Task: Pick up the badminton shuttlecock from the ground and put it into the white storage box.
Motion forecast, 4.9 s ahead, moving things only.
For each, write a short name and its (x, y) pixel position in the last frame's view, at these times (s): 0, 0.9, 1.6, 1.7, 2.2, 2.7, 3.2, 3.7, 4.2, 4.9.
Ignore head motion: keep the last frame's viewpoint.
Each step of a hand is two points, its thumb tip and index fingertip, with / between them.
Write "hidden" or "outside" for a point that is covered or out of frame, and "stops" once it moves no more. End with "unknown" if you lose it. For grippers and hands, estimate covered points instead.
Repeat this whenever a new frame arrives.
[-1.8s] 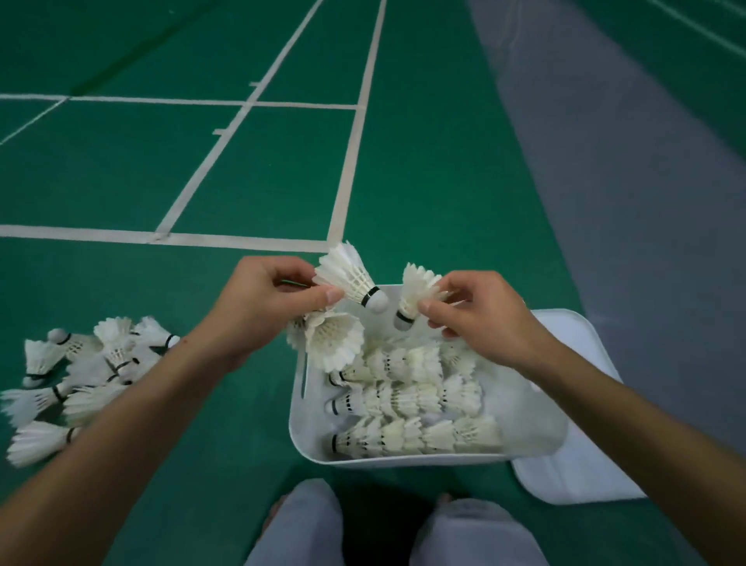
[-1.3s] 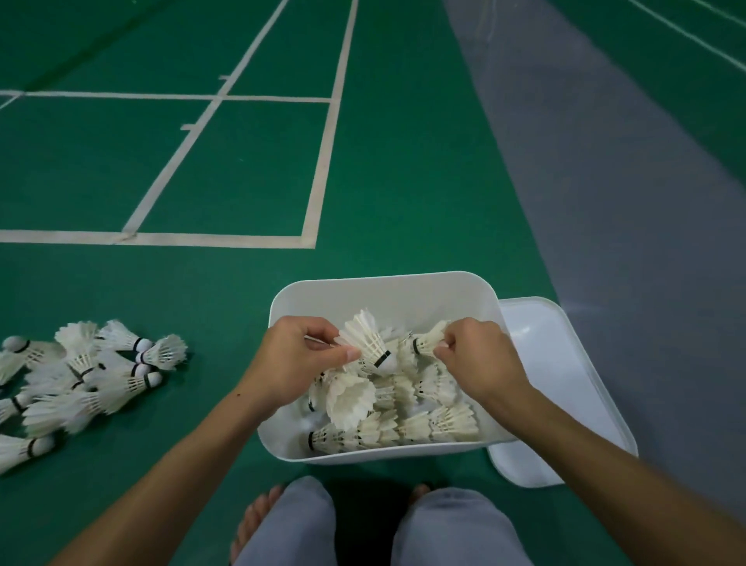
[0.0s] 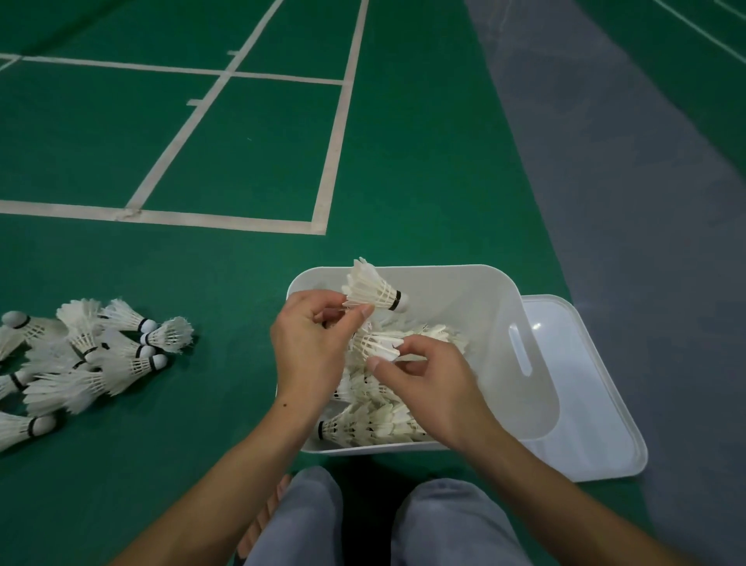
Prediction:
white feather shuttlecock: (373, 288) (375, 296) (391, 323) (395, 328) (387, 367) (359, 380) (334, 391) hidden hidden hidden
white feather shuttlecock: (379, 347) (454, 343) hidden hidden hidden hidden hidden hidden hidden hidden
white feather shuttlecock: hidden (353, 354) (356, 375) (358, 374) (339, 347) (340, 323) (342, 329) (347, 354) (347, 392) (341, 390)
left hand: (368, 305)/(353, 301) (369, 311)/(355, 307) (382, 340)/(369, 327) (383, 343)/(372, 327) (342, 313)/(346, 291) (329, 293)/(332, 281) (327, 294)/(335, 287) (326, 337)/(350, 329) (322, 370)/(353, 356) (333, 324)/(344, 322)
right hand: (372, 358)/(389, 365) (471, 351)/(478, 363) (420, 322)/(387, 285) (411, 329)/(381, 305) (394, 355)/(403, 357) (338, 399)/(352, 400) (352, 363)/(366, 370) (365, 364)/(367, 367) (368, 394)/(364, 394) (361, 356)/(359, 353)

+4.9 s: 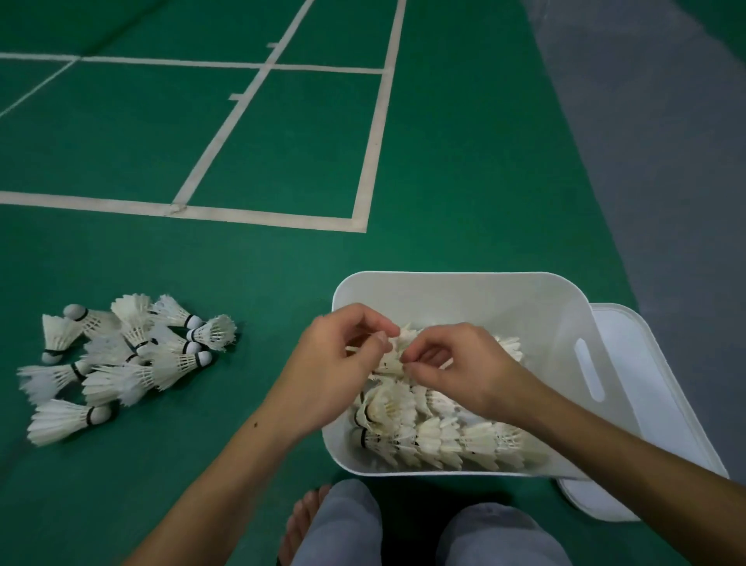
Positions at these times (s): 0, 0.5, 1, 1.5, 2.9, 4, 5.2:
white feather shuttlecock: (214, 333) (214, 333) (200, 332) (224, 328) (396, 407) hidden hidden
white feather shuttlecock: (173, 342) (173, 342) (173, 342) (176, 347) (359, 340) (453, 374) hidden
green-banded white shuttlecock: hidden hidden hidden hidden (338, 384) (367, 370) (438, 370)
left hand: (382, 335)/(394, 333) (197, 367)/(201, 357) (173, 342)/(134, 325) (183, 364)/(168, 364) (337, 354)/(330, 349) (395, 379)/(402, 341) (412, 361)/(416, 339)
right hand: (408, 368)/(406, 366) (265, 312)/(261, 313) (210, 334)/(196, 327) (219, 324)/(229, 324) (411, 402)/(405, 395) (456, 377)/(470, 391) (449, 375)/(465, 377)

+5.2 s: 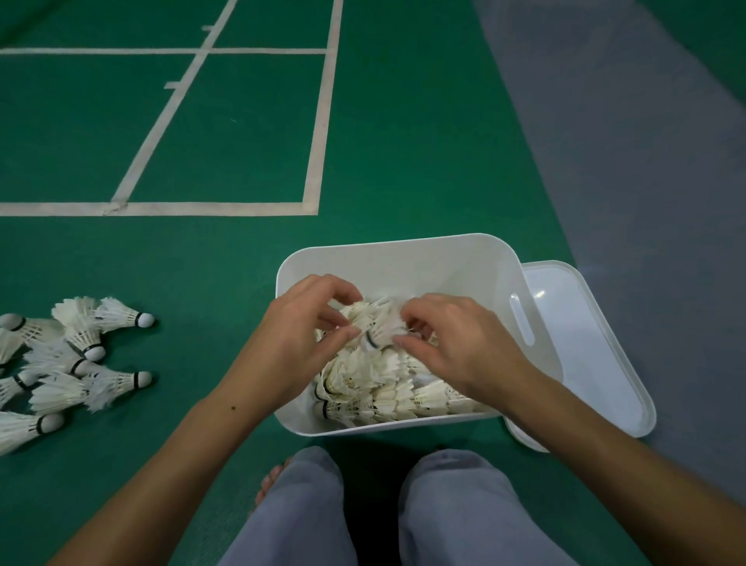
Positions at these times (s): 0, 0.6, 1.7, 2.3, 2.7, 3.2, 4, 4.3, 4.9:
green-banded white shuttlecock: (382, 333) (403, 366) hidden hidden hidden hidden hidden hidden hidden
white feather shuttlecock: (122, 315) (122, 315) (122, 315) (114, 315) (163, 325) (265, 263) (423, 355) (423, 352) hidden
white feather shuttlecock: (117, 385) (117, 385) (117, 385) (118, 379) (139, 366) (207, 300) (370, 353) (382, 348) (402, 340)
white feather shuttlecock: (59, 393) (59, 393) (59, 393) (95, 392) (109, 387) (163, 319) (321, 352) (335, 351) (343, 337)
left hand: (356, 327)/(358, 305) (384, 379)/(373, 356) (170, 355)/(169, 352) (133, 385)/(100, 379) (141, 367)/(123, 372) (203, 317)/(183, 303) (374, 369)/(341, 354) (375, 360)/(361, 351) (389, 350)/(378, 341)
right hand: (392, 336)/(408, 337) (425, 375)/(433, 376) (207, 300)/(206, 300) (131, 299)/(88, 297) (155, 317)/(160, 310) (264, 259)/(273, 255) (433, 355)/(437, 363) (427, 354)/(439, 357) (399, 367)/(390, 326)

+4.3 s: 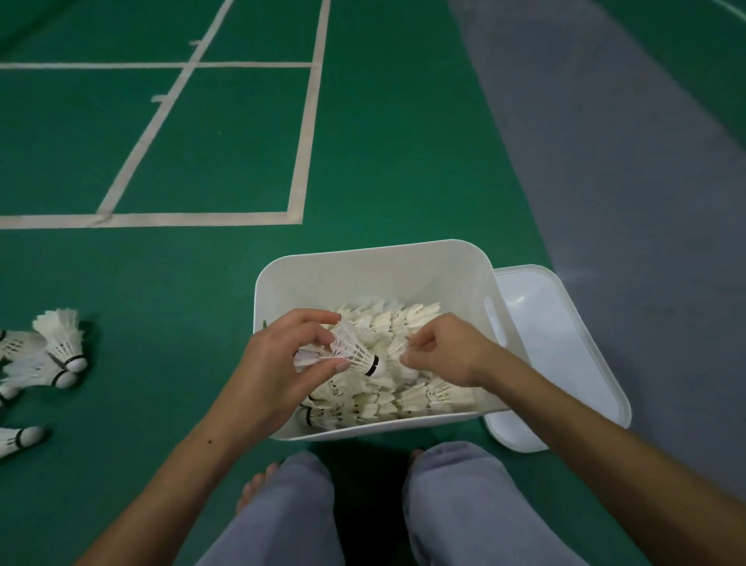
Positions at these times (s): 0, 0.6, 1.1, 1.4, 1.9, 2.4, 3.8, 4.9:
white feather shuttlecock: (356, 352) (375, 345) (436, 352) (436, 355) (421, 361) (411, 372) hidden hidden
white feather shuttlecock: (311, 356) (319, 341) (317, 316) (327, 310) (334, 316) (352, 319) (429, 364) hidden
left hand: (348, 364)/(335, 355) (361, 354)/(351, 345) (341, 327)/(329, 299) (347, 311)/(335, 284) (346, 311)/(338, 286) (352, 315)/(337, 308) (382, 372)/(350, 354) (6, 413)/outside
right hand: (403, 357)/(417, 360) (372, 371)/(364, 330) (433, 330)/(446, 333) (443, 332)/(447, 340) (428, 357)/(439, 363) (414, 368)/(417, 364) (443, 382)/(460, 377) (118, 322)/(125, 315)

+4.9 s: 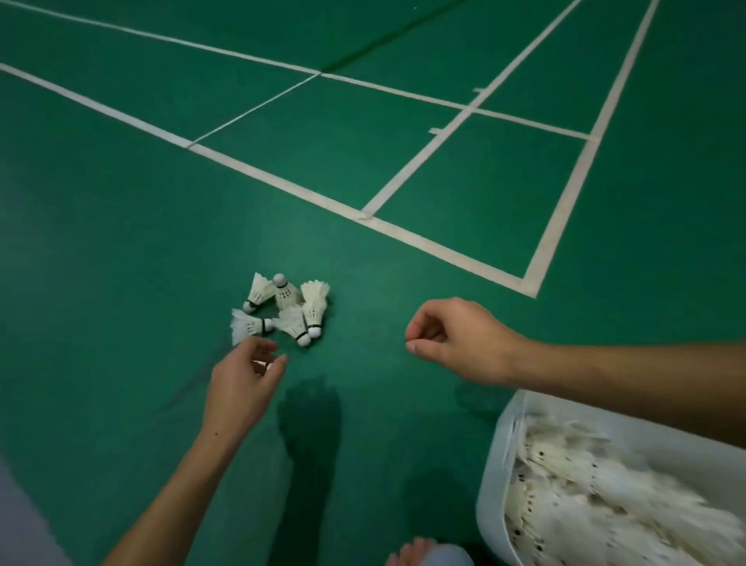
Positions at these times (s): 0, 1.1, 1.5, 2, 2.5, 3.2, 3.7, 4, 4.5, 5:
white feather shuttlecock: (259, 366) (319, 408) (443, 419) (473, 404) (463, 402) (500, 425) (498, 424) (509, 428) (582, 454) (626, 424)
white feather shuttlecock: (249, 326) (356, 338) (609, 400) (578, 375) (574, 373) (649, 443) (599, 421) (577, 413) hidden hidden
white feather shuttlecock: (294, 326) (409, 385) (626, 426) (550, 412) (541, 413) hidden hidden hidden hidden hidden
left hand: (285, 359)/(276, 354) (349, 346)/(341, 350) (588, 396)/(558, 383) (565, 369)/(551, 371) (555, 367)/(542, 367) (616, 434)/(614, 403) (590, 427)/(564, 404) (590, 425)/(578, 403) (654, 426)/(660, 422) (554, 418)/(563, 397)
right hand: (408, 346)/(413, 342) (424, 381)/(430, 378) (668, 420)/(669, 423) (569, 410)/(570, 417) (544, 395)/(566, 430) (626, 444)/(657, 453) (590, 421)/(598, 434) (568, 428)/(587, 448) (622, 472)/(635, 478) (659, 441)/(666, 453)

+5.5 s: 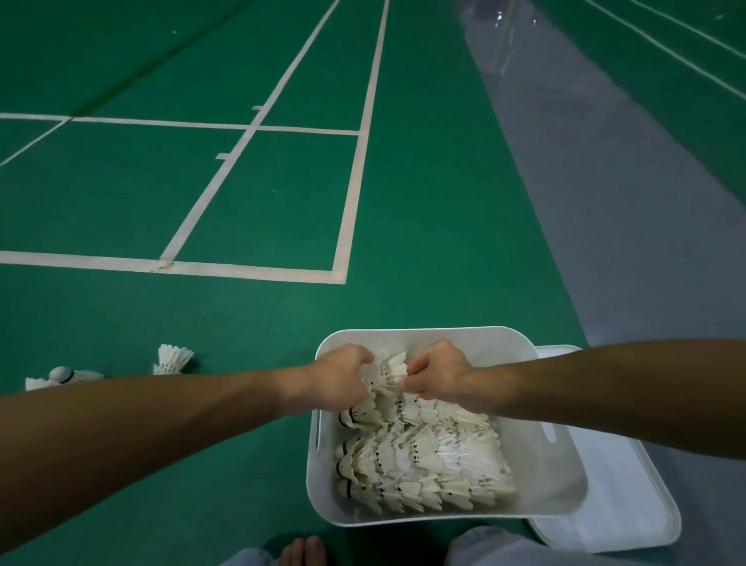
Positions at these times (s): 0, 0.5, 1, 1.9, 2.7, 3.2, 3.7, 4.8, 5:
white feather shuttlecock: (174, 357) (174, 357) (174, 357) (154, 351) (425, 345) (427, 367) (412, 367) hidden hidden
white feather shuttlecock: (159, 377) (159, 377) (159, 377) (91, 386) (295, 369) (377, 417) (378, 409) (397, 413) (397, 411)
white feather shuttlecock: (73, 376) (73, 376) (73, 376) (60, 376) (292, 334) (369, 386) (373, 379) (460, 363) (441, 369)
left hand: (355, 388)/(368, 353) (240, 379)/(236, 383) (168, 388)/(137, 369) (105, 402)/(87, 398) (300, 403)/(312, 349) (383, 448)/(377, 401) (380, 442)/(375, 406) (404, 437)/(391, 403) (406, 432)/(391, 399)
right hand: (397, 385)/(406, 382) (336, 372)/(337, 366) (180, 362)/(192, 351) (164, 346)/(172, 347) (432, 338)/(444, 348) (433, 369)/(443, 375) (422, 377)/(430, 382) (468, 360)/(475, 364) (447, 366)/(451, 366)

